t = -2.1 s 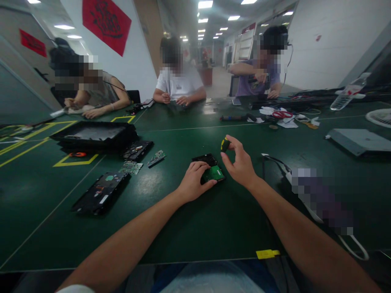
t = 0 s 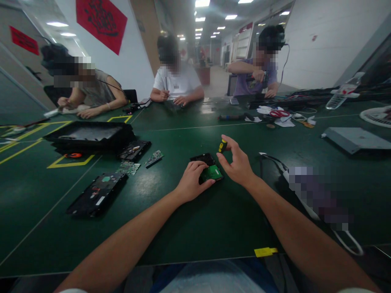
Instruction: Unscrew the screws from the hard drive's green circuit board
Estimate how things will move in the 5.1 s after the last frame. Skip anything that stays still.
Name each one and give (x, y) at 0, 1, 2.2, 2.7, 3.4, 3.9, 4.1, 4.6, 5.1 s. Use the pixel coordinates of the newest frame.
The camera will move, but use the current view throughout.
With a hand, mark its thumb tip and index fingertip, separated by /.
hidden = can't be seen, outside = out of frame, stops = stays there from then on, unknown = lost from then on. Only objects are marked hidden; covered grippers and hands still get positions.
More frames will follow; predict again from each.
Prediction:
right hand: (221, 155)/(223, 135) (221, 154)/(225, 134) (217, 136)/(215, 138) (218, 145)/(216, 142) (218, 148)/(215, 145) (218, 147)/(216, 143) (221, 149)/(214, 145) (219, 147)/(216, 144) (218, 147)/(218, 145)

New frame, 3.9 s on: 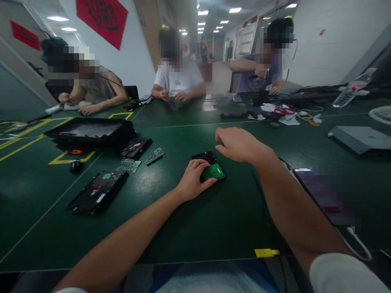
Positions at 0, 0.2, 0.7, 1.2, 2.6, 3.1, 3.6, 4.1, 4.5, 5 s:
right hand: (221, 145)/(219, 141) (224, 148)/(216, 143) (222, 145)/(218, 142) (220, 145)/(220, 143) (214, 143)/(216, 145) (214, 140)/(214, 144) (220, 133)/(213, 139) stops

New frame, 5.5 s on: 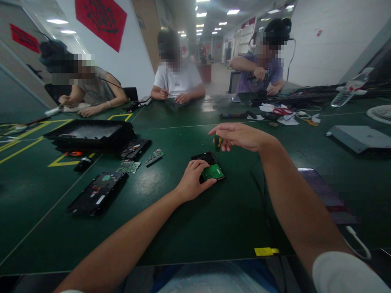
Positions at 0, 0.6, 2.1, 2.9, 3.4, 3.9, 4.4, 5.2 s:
right hand: (216, 133)/(211, 136) (213, 130)/(212, 140) (214, 135)/(221, 138) (212, 133)/(210, 140) (217, 135)/(218, 138) (214, 135)/(211, 142) (216, 138)/(216, 141) (214, 139)/(217, 141)

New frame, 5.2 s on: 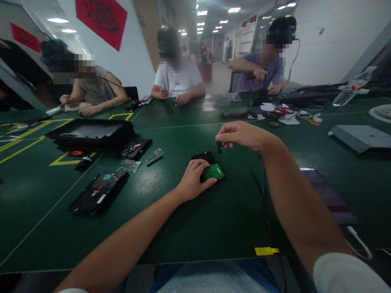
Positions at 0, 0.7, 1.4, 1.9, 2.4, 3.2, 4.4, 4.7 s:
right hand: (215, 139)/(218, 141) (215, 133)/(211, 137) (213, 133)/(212, 140) (216, 137)/(217, 138) (212, 135)/(210, 141) (212, 134)/(213, 142) (214, 137)/(214, 143) (215, 136)/(216, 143)

